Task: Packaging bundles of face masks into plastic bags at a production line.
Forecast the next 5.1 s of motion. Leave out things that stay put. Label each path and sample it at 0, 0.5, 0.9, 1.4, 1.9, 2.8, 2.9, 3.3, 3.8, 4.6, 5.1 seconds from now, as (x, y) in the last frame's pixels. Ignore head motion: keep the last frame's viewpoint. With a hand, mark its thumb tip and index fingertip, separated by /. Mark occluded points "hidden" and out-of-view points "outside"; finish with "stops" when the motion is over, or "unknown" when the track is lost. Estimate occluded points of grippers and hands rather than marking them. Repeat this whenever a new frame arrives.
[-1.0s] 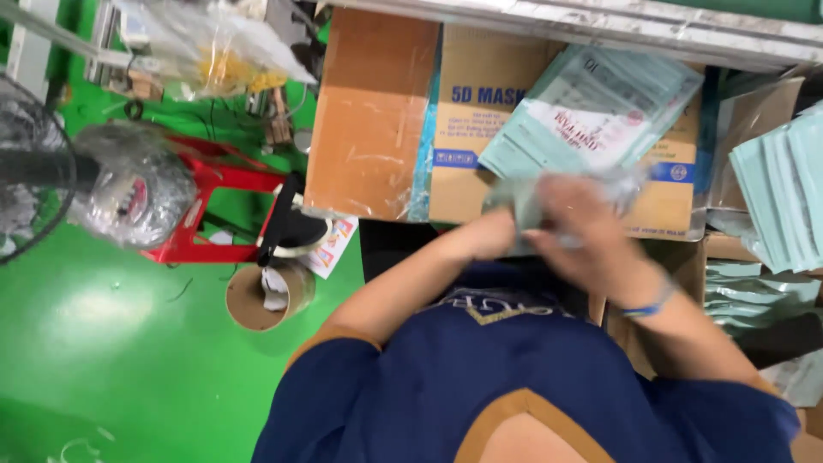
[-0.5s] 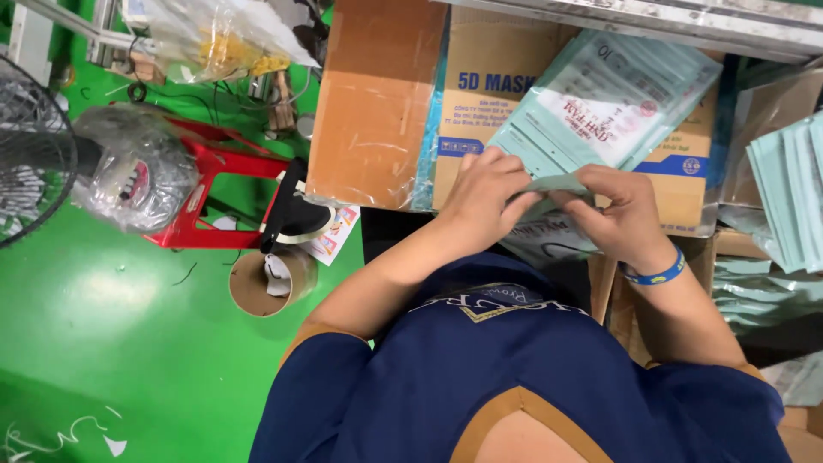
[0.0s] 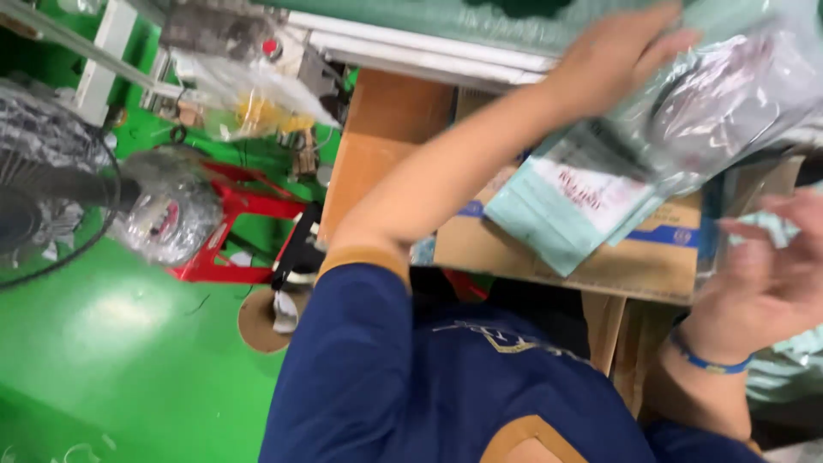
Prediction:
mint plastic bag filled with masks: (714, 96) (731, 50) (731, 50) (731, 50) (731, 50) hidden hidden hidden hidden hidden hidden
mint printed plastic bag: (579, 193) (579, 193) (579, 193) (579, 193) (579, 193) (599, 185) (599, 180) (604, 186) (656, 190) (581, 286) (560, 280)
bundle of grey face masks: hidden outside (569, 131) (438, 193) (450, 203) (536, 267) (536, 269) (553, 249) (549, 176) (576, 287) (559, 287)
left hand: (670, 54)/(658, 34) outside (554, 174)/(534, 149) (430, 227)/(418, 171) (435, 215)/(428, 187) (525, 275)/(541, 219) (530, 276)/(533, 236) (530, 254)/(539, 229) (548, 202)/(547, 180) (573, 294)/(584, 274) (530, 271)/(538, 258)
right hand: (752, 230)/(788, 206) (625, 174)/(626, 163) (528, 189)/(549, 159) (440, 226)/(443, 169) (452, 213)/(446, 183) (566, 214)/(573, 212) (576, 210)/(584, 203) (587, 191)/(573, 184) (554, 209)/(571, 167) (558, 275)/(570, 227) (566, 266)/(562, 258)

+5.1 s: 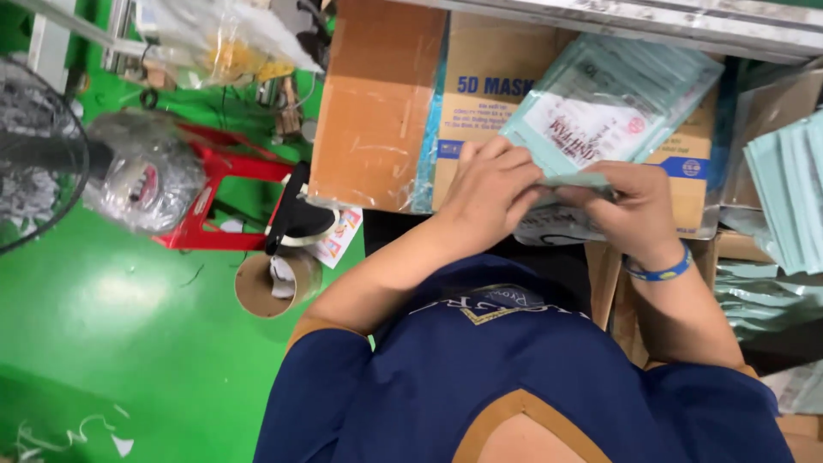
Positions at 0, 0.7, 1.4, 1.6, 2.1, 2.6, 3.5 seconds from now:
mint printed plastic bag: (566, 212) outside outside outside hidden hidden hidden
bundle of grey face masks: (563, 221) outside outside outside hidden hidden hidden
bundle of grey face masks: hidden outside (594, 23) (517, 74) (440, 132) (473, 108) (542, 207)
mint printed plastic bag: (594, 118) (594, 118) (594, 118) (594, 118) (594, 118) (594, 118) (605, 82)
left hand: (537, 201)/(545, 185) outside (582, 66)/(579, 13) (488, 115)/(470, 4) (440, 169)/(417, 107) (417, 177)/(420, 109) (520, 201)/(540, 188)
right hand: (572, 196)/(568, 187) (785, 79)/(808, 54) (555, 98)/(560, 79) (506, 122)/(518, 90) (447, 157)/(453, 121) (457, 158)/(461, 120) (592, 128)/(590, 120)

